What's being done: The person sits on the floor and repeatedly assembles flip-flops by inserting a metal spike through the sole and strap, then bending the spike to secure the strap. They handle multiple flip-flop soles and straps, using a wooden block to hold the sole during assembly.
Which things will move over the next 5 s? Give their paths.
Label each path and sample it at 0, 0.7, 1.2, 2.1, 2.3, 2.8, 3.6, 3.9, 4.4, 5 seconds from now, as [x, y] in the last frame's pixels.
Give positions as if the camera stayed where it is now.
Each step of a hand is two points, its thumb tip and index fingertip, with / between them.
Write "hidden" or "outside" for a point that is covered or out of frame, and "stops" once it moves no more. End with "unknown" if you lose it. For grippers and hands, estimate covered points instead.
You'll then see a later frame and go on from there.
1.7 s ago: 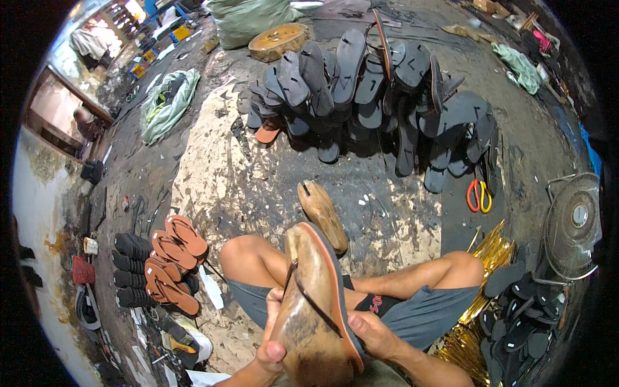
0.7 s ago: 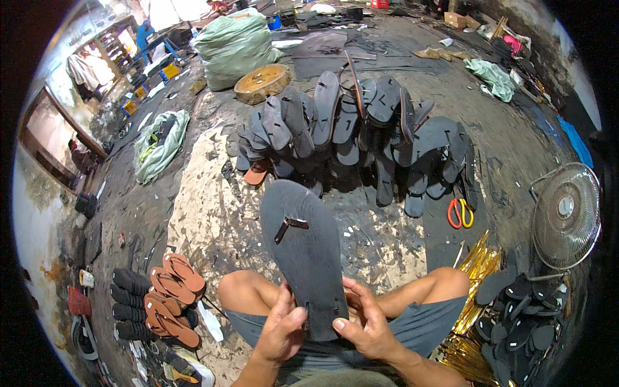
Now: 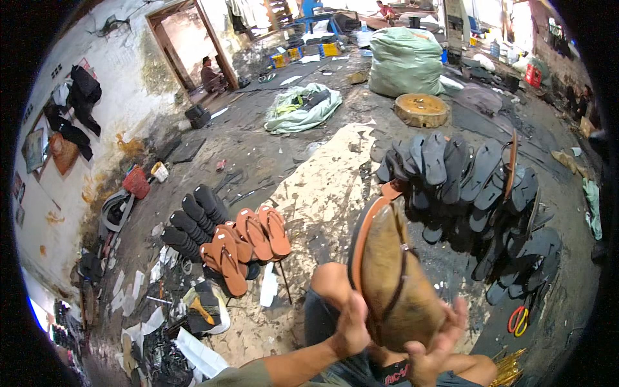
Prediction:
wooden shoe last, darker: [401, 285] [460, 295] stops
wooden shoe last, lighter: [403, 282] [403, 282] [403, 282] [403, 282] [403, 282] [403, 282] [417, 299] [387, 299] [390, 297] [408, 274]
brown flip-flop with dark sole: [366, 261] hidden hidden [232, 269] stops
brown flip-flop with dark sole: [537, 217] [541, 216] [557, 236] [390, 350] [387, 348] [391, 346] [375, 253] [393, 242] [395, 240] [436, 257]
left hand: [364, 303]/[376, 266] [238, 221]/[240, 212] [395, 245]/[397, 224] [385, 348]/[386, 341] [374, 341]/[378, 329] [382, 341]/[382, 312] [365, 268]/[355, 243] [357, 276]/[360, 248] [336, 235]/[350, 226] [392, 262]/[379, 219]
right hand: [392, 345]/[435, 302] [533, 238]/[520, 235] [514, 280]/[521, 264] [396, 348]/[394, 353] [383, 354]/[390, 367] [392, 342]/[393, 342] [415, 337]/[426, 315] [383, 347]/[404, 326] [383, 346]/[414, 320] [387, 333]/[423, 314]

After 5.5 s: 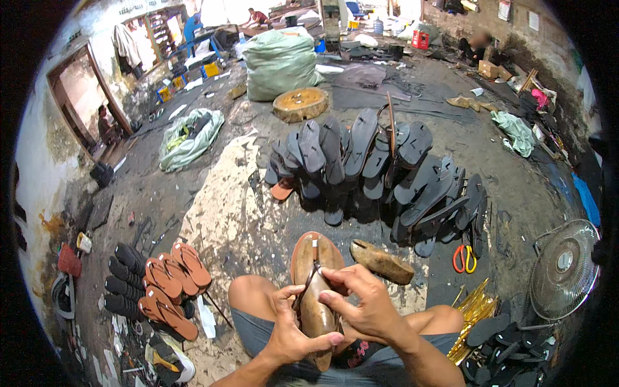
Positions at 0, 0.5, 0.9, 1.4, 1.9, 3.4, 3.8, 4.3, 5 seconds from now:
wooden shoe last, darker: [382, 262] [382, 262] [382, 262] [382, 262] [382, 262] [382, 262] [382, 262] [382, 262] [324, 288]
wooden shoe last, lighter: [317, 300] [336, 357] [335, 350] [315, 289] hidden hidden [332, 271] stops
brown flip-flop with dark sole: [317, 276] [320, 337] [321, 334] [347, 260] [318, 267] hidden [201, 311] stops
brown flip-flop with dark sole: [428, 198] [428, 198] [428, 198] [428, 198] [428, 198] [333, 281] [333, 337] [329, 295] [281, 224]
left hand: [342, 342]/[303, 289] [297, 350]/[315, 357] [294, 354]/[302, 354] [262, 319]/[270, 257] [308, 310]/[303, 283] [301, 283]/[304, 257] [336, 334]/[334, 322] [339, 336]/[322, 289] [283, 260]/[273, 241]
right hand: [329, 295]/[332, 267] [366, 297]/[334, 296] [348, 291]/[330, 293] [344, 301]/[289, 313] [329, 316]/[334, 289] [370, 270]/[369, 270] [340, 323]/[344, 308] [356, 276]/[359, 260] [337, 320]/[349, 292]

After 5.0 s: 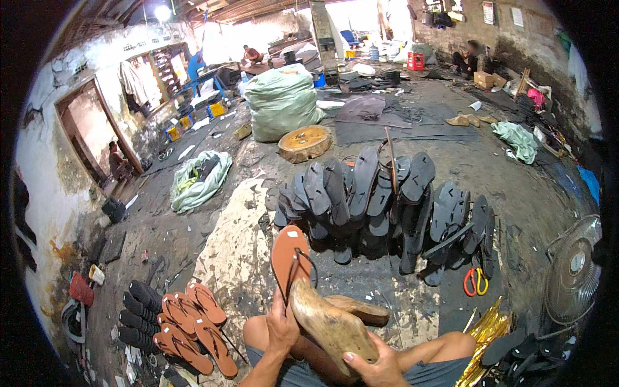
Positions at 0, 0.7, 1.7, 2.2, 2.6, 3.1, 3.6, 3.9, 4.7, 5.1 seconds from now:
wooden shoe last, darker: [331, 327] [321, 316] [349, 375] [355, 385] [344, 349] [316, 337] hidden hidden hidden [313, 311]
brown flip-flop with dark sole: [291, 266] [307, 295] [339, 354] [344, 374] [342, 330] [347, 318] [338, 301] [355, 287] [342, 299] [265, 283]
left hand: [293, 302]/[283, 285] [306, 314]/[283, 288] outside/[322, 365] outside [319, 380]/[294, 342] [289, 350]/[313, 303] [338, 352]/[315, 314] [334, 355]/[321, 340] [318, 346]/[305, 298] [245, 294]/[269, 280]
right hand: [344, 356]/[357, 329] [318, 358]/[342, 328] [382, 328]/[353, 331] [389, 325]/[353, 328] [363, 314]/[340, 314] [366, 361]/[316, 360] [347, 354]/[360, 321] [347, 344]/[369, 311] [337, 349]/[355, 320] [333, 339]/[346, 317]

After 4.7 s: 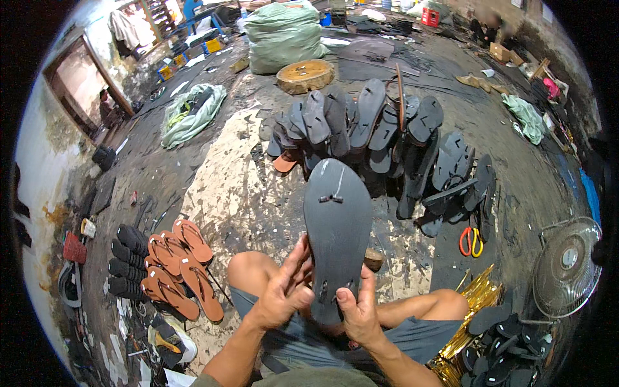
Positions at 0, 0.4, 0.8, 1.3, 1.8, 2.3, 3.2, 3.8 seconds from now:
wooden shoe last, darker: hidden [304, 248] [405, 252] stops
wooden shoe last, lighter: [372, 259] [372, 259] [372, 259] [372, 259] [372, 259] [372, 259] [344, 254] [285, 266]
brown flip-flop with dark sole: [337, 237] [253, 216] [224, 236] [198, 254] [175, 271] stops
black flip-flop: [450, 192] [450, 192] [451, 192] [408, 209] [336, 319] [337, 300] [262, 228] [247, 240]
left hand: [311, 289]/[297, 232] [231, 226]/[258, 211] [162, 234]/[163, 228] [278, 232]/[274, 211] [332, 312]/[331, 301] [334, 301]/[312, 261] [257, 250]/[259, 240] [207, 202]/[235, 180]
right hand: [331, 294]/[351, 262] [327, 282]/[341, 257] [434, 207]/[422, 216] [395, 246]/[386, 249] [343, 297]/[341, 287] [346, 288]/[345, 277] [351, 278]/[353, 264] [301, 319]/[327, 283]

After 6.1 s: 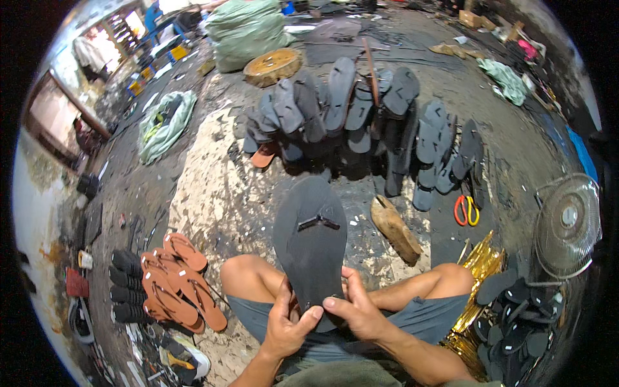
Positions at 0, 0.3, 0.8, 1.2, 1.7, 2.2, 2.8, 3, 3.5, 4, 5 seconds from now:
wooden shoe last, darker: [396, 230] [396, 230] [396, 230] [396, 230] [396, 230] [396, 230] [396, 230] [396, 230] [336, 261] [294, 273] [306, 323]
wooden shoe last, lighter: hidden [268, 262] [361, 246] stops
black flip-flop: [311, 250] [227, 254] hidden hidden hidden [184, 306] stops
black flip-flop: [465, 148] [465, 148] [465, 148] [465, 149] [479, 148] [317, 299] [340, 295] [327, 271] [268, 218] [248, 228] [327, 300]
left hand: [318, 310]/[299, 273] [226, 284]/[236, 245] [144, 251]/[144, 248] unknown
right hand: [325, 299]/[330, 271] [296, 307]/[326, 254] [383, 208]/[383, 209] [452, 165]/[469, 171] [457, 193]/[456, 186] [345, 324]/[341, 293] [344, 282]/[342, 268] [372, 242]/[374, 229] [365, 293]/[371, 260] [319, 321]/[336, 286] [343, 334]/[337, 353]

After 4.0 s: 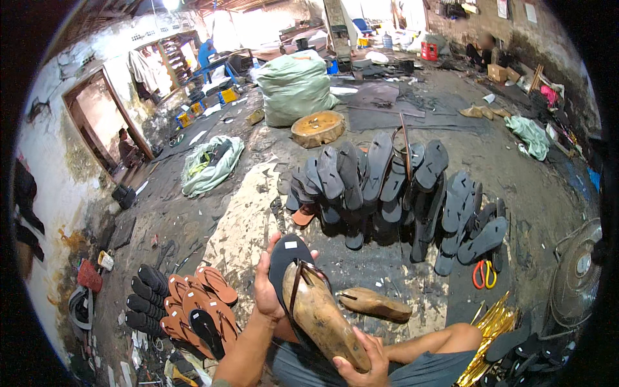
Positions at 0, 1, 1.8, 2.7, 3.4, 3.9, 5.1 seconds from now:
wooden shoe last, darker: [322, 317] [325, 360] [332, 318] [318, 305] [427, 274] stops
black flip-flop: [293, 276] [345, 348] [358, 299] [268, 276] [215, 323] [190, 344] [190, 344]
black flip-flop: [420, 237] [420, 237] [420, 237] hidden [420, 236] [358, 318] [347, 365]
left hand: [260, 258]/[279, 238] [298, 379]/[304, 340] [321, 325]/[325, 292] [263, 310]/[268, 293] [172, 290]/[166, 280] [352, 307]/[350, 283] [348, 353]/[340, 326]
right hand: [336, 359]/[356, 332] [355, 375]/outside [363, 360]/[349, 334] [333, 341]/[348, 312] [427, 225]/[439, 224] [371, 357]/[373, 345] [364, 352]/[370, 350]

